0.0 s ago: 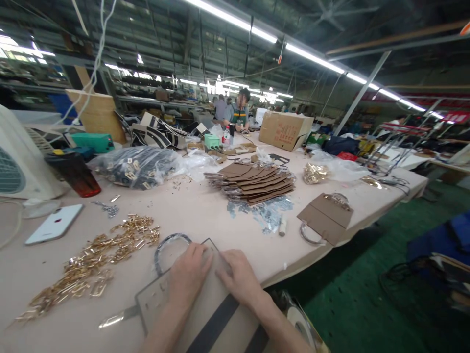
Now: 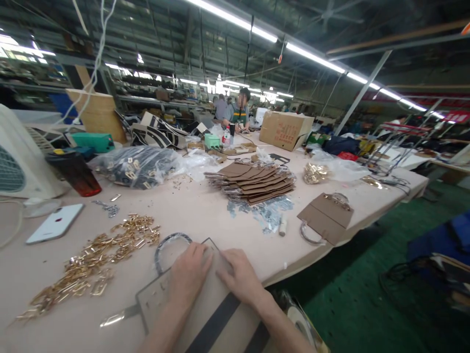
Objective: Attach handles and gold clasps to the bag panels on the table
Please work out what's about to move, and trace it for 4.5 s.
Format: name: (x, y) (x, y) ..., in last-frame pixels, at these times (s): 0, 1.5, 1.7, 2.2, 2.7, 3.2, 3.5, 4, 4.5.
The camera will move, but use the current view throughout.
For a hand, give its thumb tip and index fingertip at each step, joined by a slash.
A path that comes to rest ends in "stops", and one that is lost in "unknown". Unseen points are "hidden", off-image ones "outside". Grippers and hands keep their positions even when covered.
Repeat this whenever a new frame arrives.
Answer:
beige bag panel with black stripes and handle: (202, 314) (218, 328) (218, 329) (216, 329) (216, 330) (212, 330) (212, 325) (211, 330) (208, 334)
small metal backing plate: hidden (233, 235) (211, 249) (205, 250) stops
left hand: (210, 253)/(207, 251) (214, 259)/(204, 252) (214, 259)/(204, 252) (214, 259)/(204, 252) (214, 258)/(203, 253) (211, 258)/(204, 253) (211, 260)/(205, 252) (194, 287)/(193, 266) (157, 308)/(152, 298)
right hand: (220, 272)/(217, 254) (234, 235)/(233, 235) (211, 247)/(213, 248) (207, 250)/(209, 251) (207, 251)/(209, 252) (212, 244)/(215, 239) (252, 218)/(252, 218) (255, 221)/(257, 223) (255, 220)/(256, 222)

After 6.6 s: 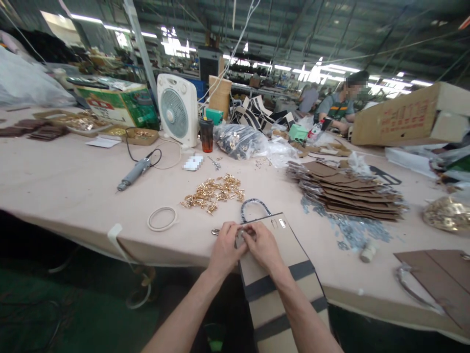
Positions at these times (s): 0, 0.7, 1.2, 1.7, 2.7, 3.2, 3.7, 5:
beige bag panel with black stripes and handle: (281, 280) (277, 280) (279, 279) (274, 277) stops
tape-wrapped pressing tool: (369, 252) (370, 251) (345, 225) (299, 223) (291, 219) (283, 217) (283, 217) (285, 220)
left hand: (244, 241)/(245, 230) (286, 246)/(285, 226) (287, 240)/(284, 226) (286, 239)/(284, 226) (286, 238)/(278, 217) (285, 237)/(277, 216) (286, 239)/(278, 217) (264, 230)/(267, 225)
right hand: (244, 235)/(242, 231) (357, 244)/(376, 247) (353, 218)/(340, 217) (321, 208)/(312, 217) (304, 202)/(298, 212) (285, 193)/(283, 205) (291, 197)/(289, 211) (295, 201)/(291, 211)

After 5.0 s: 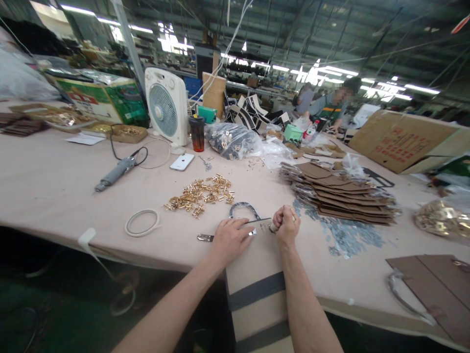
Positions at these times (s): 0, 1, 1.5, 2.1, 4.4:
tape-wrapped pressing tool: (275, 226) (258, 229) (254, 226) (257, 221) (251, 223)
right hand: (285, 205)/(281, 216) (276, 213)/(271, 226) (264, 210)/(261, 222) (263, 196)/(262, 208) (241, 215)/(243, 227)

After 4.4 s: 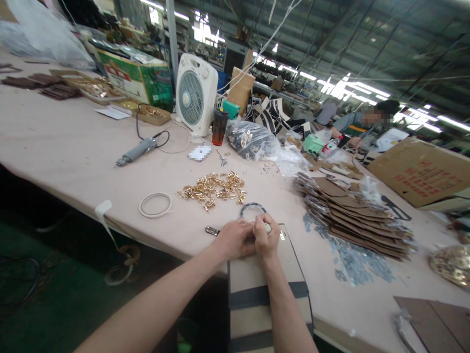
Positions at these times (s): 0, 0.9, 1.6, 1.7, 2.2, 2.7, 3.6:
tape-wrapped pressing tool: (267, 228) (269, 228) (284, 244) (284, 250) (248, 247) (240, 242) (239, 230)
left hand: (258, 246)/(259, 236) (261, 246)/(261, 235) (254, 258)/(258, 225) (246, 256)/(253, 224) (238, 237)/(246, 231) (238, 235)/(246, 233) (241, 250)/(241, 235)
right hand: (258, 218)/(257, 231) (271, 211)/(270, 228) (306, 227)/(298, 239) (307, 230)/(298, 243) (269, 238)/(254, 247) (252, 234)/(243, 245) (242, 205)/(239, 219)

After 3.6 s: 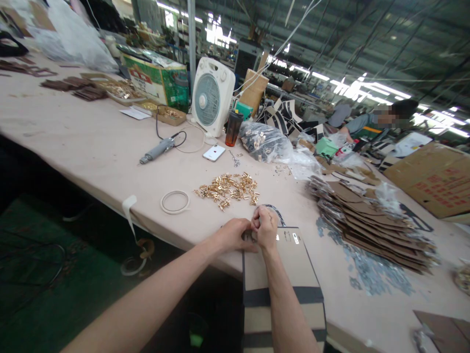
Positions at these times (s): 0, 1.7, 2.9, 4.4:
tape-wrapped pressing tool: (256, 230) hidden hidden (353, 278)
strip of white tape: (129, 203) (129, 203) hidden (270, 287)
left hand: (257, 251)/(256, 236) (257, 244)/(266, 235) unknown

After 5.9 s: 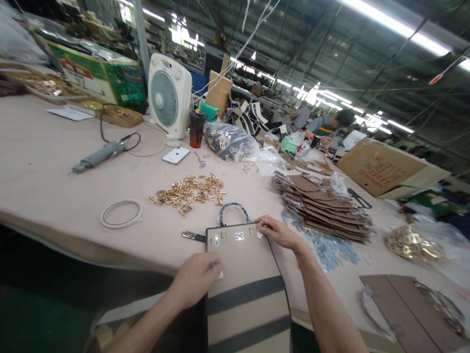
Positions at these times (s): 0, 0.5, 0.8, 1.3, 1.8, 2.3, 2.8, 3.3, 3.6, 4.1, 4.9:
beige bag panel with black stripes and handle: (246, 290) (246, 290) (246, 290) (246, 290) (246, 290) (246, 290) (246, 290) (246, 290) (246, 290) (246, 290) (244, 307)
small piece of white tape: hidden hidden hidden hidden hidden hidden (218, 283) (239, 239) (238, 237) (240, 235) (239, 240)
left hand: (222, 265)/(221, 275) (221, 265)/(220, 275) (221, 266)/(222, 275) (224, 273)/(229, 267) (218, 283)/(220, 245) (215, 280)/(224, 277) (218, 268)/(217, 276) (221, 273)/(224, 281) (221, 272)/(223, 279) (221, 271)/(223, 278) (216, 278)/(215, 242)
right hand: (260, 229)/(261, 233) (259, 230)/(261, 235) (257, 237)/(258, 227) (257, 226)/(257, 223) (224, 274)/(218, 267) (223, 277)/(220, 281) (226, 288)/(219, 293) (245, 236)/(243, 240) (241, 233)/(240, 239) (237, 238)/(237, 227) (245, 226)/(242, 221)

